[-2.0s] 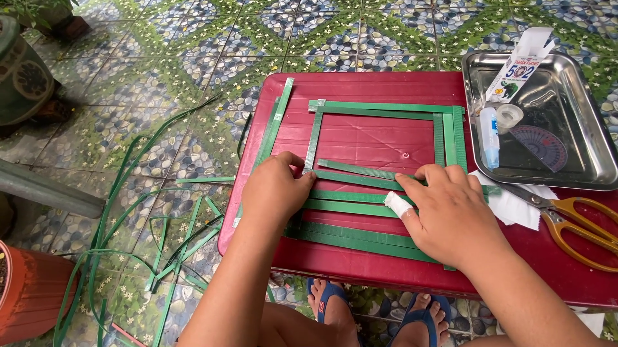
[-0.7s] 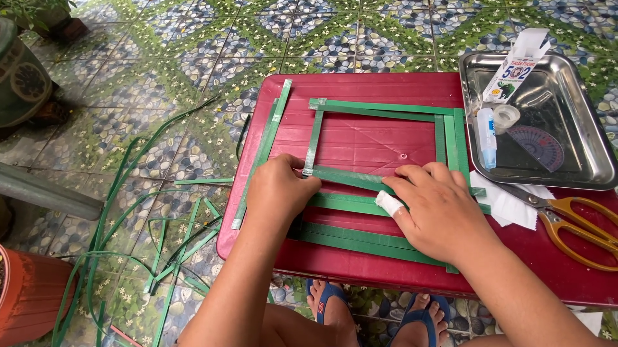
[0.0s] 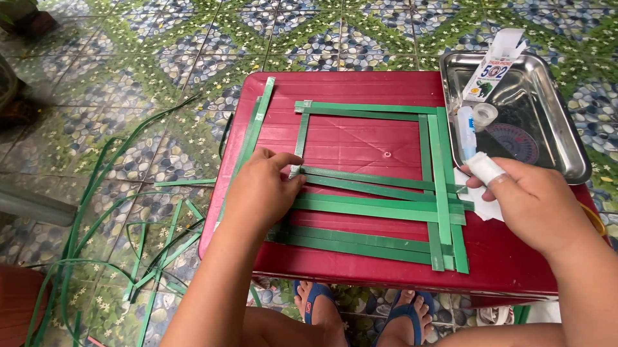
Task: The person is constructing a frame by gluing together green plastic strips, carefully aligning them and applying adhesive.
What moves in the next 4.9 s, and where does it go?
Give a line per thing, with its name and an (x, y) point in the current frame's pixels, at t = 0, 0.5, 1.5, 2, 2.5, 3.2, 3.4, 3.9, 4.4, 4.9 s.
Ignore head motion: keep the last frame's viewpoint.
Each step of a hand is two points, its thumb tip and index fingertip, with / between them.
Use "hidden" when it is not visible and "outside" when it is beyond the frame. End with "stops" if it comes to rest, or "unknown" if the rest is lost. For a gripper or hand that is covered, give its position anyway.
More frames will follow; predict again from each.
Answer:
left hand: (301, 177)/(299, 167) (310, 189)/(307, 184) (348, 219)/(345, 187) (351, 217)/(342, 177) (349, 218)/(346, 187) (348, 202)/(354, 191) (344, 204)/(353, 191) (343, 213)/(352, 206) (344, 219)/(352, 208) (321, 183)/(326, 173)
right hand: (488, 165)/(464, 173) (489, 160)/(468, 172) (497, 161)/(471, 161) (489, 163)/(464, 162) (485, 160)/(463, 183) (492, 167)/(466, 185) (491, 167)/(465, 185) (491, 167)/(466, 184) (493, 166)/(467, 181) (495, 160)/(469, 174)

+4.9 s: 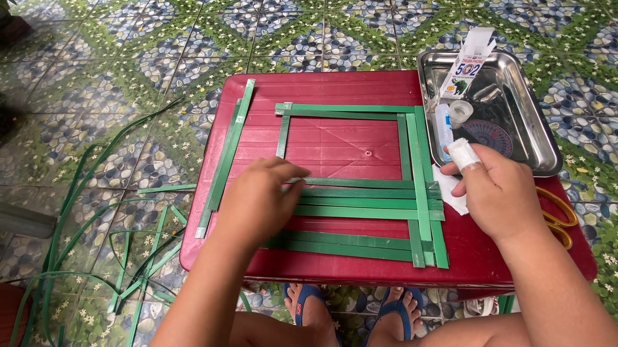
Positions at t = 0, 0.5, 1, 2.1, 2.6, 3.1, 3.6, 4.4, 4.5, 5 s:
left hand: (301, 184)/(305, 174) (259, 181)/(264, 169) (261, 199)/(264, 178) (257, 197)/(259, 173) (256, 206)/(261, 179) (256, 194)/(260, 178) (256, 181)/(257, 173) (257, 174)/(259, 167) (257, 175)/(259, 167) (265, 188)/(264, 175)
right hand: (468, 155)/(445, 169) (463, 156)/(443, 168) (463, 156)/(443, 174) (458, 168)/(437, 180) (450, 162)/(435, 180) (456, 167)/(436, 181) (465, 166)/(442, 175) (466, 166)/(443, 181) (466, 167)/(444, 179) (464, 167)/(447, 190)

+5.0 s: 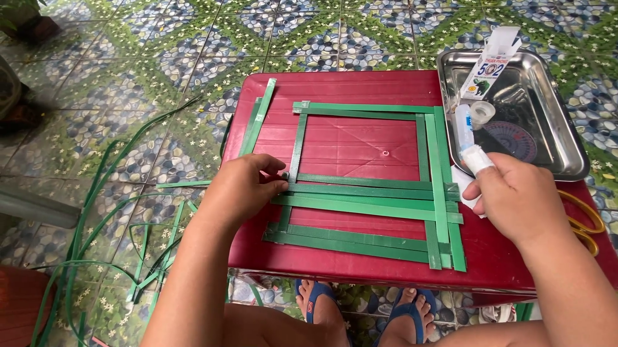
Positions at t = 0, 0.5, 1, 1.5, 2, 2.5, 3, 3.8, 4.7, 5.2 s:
bunch of loose green plastic strips: (368, 198) (368, 199) (368, 197) (368, 197) (382, 198) (374, 184) stops
left hand: (284, 185)/(282, 172) (283, 186)/(284, 172) (292, 174)/(290, 164) (305, 173)/(304, 161) (373, 211)/(369, 190) (398, 241)/(395, 211) (402, 243)/(400, 211) (395, 238)/(392, 208) (392, 232)/(388, 204) (390, 232)/(387, 202)

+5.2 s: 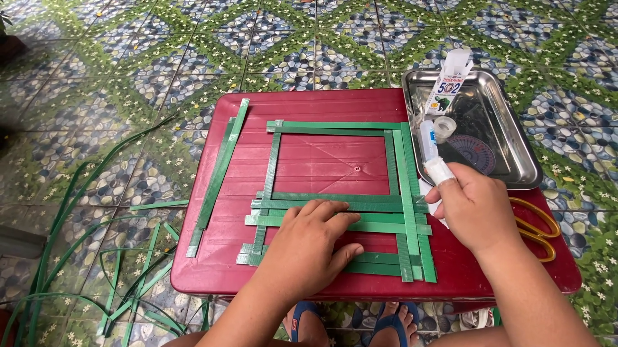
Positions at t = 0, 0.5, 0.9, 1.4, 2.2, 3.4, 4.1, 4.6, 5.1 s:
left hand: (360, 248)/(356, 218) (360, 246)/(356, 217) (360, 245)/(354, 215) (363, 247)/(355, 214) (362, 251)/(354, 217) (359, 249)/(353, 216) (227, 235)/(225, 234) (244, 236)/(234, 237) (288, 223)/(274, 230)
right hand: (445, 175)/(430, 199) (447, 174)/(431, 198) (449, 176)/(432, 197) (447, 177)/(431, 196) (446, 175)/(430, 194) (435, 180)/(418, 180) (438, 179)/(421, 184) stops

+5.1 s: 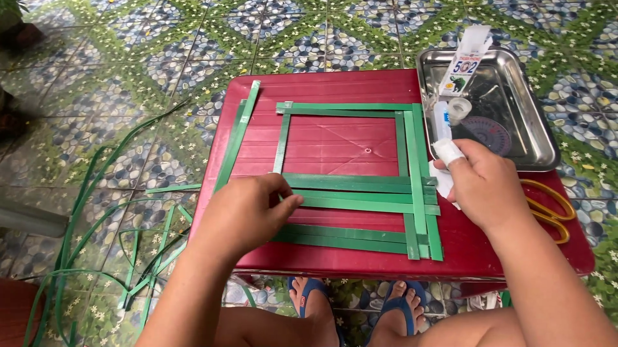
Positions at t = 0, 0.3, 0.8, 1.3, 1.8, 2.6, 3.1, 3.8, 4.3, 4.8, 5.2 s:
square frame of green plastic strips: (413, 166) (413, 166) (414, 168) (416, 177) (419, 183) (419, 183) (418, 188) (421, 185) stops
bunch of loose green plastic strips: (350, 193) (350, 193) (350, 193) (350, 193) (350, 193) (352, 200) (334, 199) (319, 192) (340, 191) (261, 150) (252, 162)
left hand: (298, 200)/(285, 206) (378, 245)/(365, 226) (416, 278)/(423, 236) (416, 268)/(427, 254) (418, 264)/(412, 215) (376, 204)/(370, 197) (372, 211)/(367, 196) (348, 205)/(343, 191) (365, 207)/(353, 194) (264, 130)/(279, 125) (260, 168)/(272, 170)
right hand: (454, 156)/(437, 162) (456, 155)/(438, 157) (459, 150)/(442, 160) (461, 152)/(443, 159) (458, 150)/(442, 154) (456, 160)/(440, 150) (434, 186)/(409, 177) (440, 180)/(416, 173) (438, 177)/(414, 173) (427, 171)/(413, 183) (438, 179)/(415, 172)

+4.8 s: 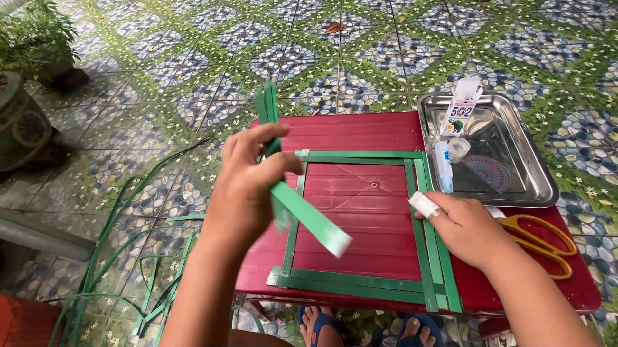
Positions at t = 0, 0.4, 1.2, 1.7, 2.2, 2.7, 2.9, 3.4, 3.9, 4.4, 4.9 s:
square frame of green plastic strips: (428, 220) (427, 218) (427, 219) (437, 223) (432, 227) (433, 223) (438, 225) (449, 222) (439, 232) (487, 233) (452, 148)
bunch of loose green plastic strips: (282, 188) (271, 196) (286, 189) stops
left hand: (283, 170)/(296, 168) (277, 201)/(287, 203) (421, 326)/(425, 255) (441, 297)/(450, 267) (437, 303)/(442, 277) (433, 279)/(444, 256) (455, 303)/(452, 270) (262, 213)/(265, 200) (266, 229)/(280, 209) (374, 178)/(362, 139) (320, 152)/(330, 157)
right hand: (428, 206)/(416, 217) (439, 214)/(418, 207) (456, 194)/(441, 199) (483, 190)/(463, 199) (447, 187)/(426, 211) (463, 186)/(425, 196) (467, 185)/(436, 184) (470, 182)/(442, 182) (467, 188)/(442, 186) (516, 195)/(484, 216) (569, 129)/(481, 124)

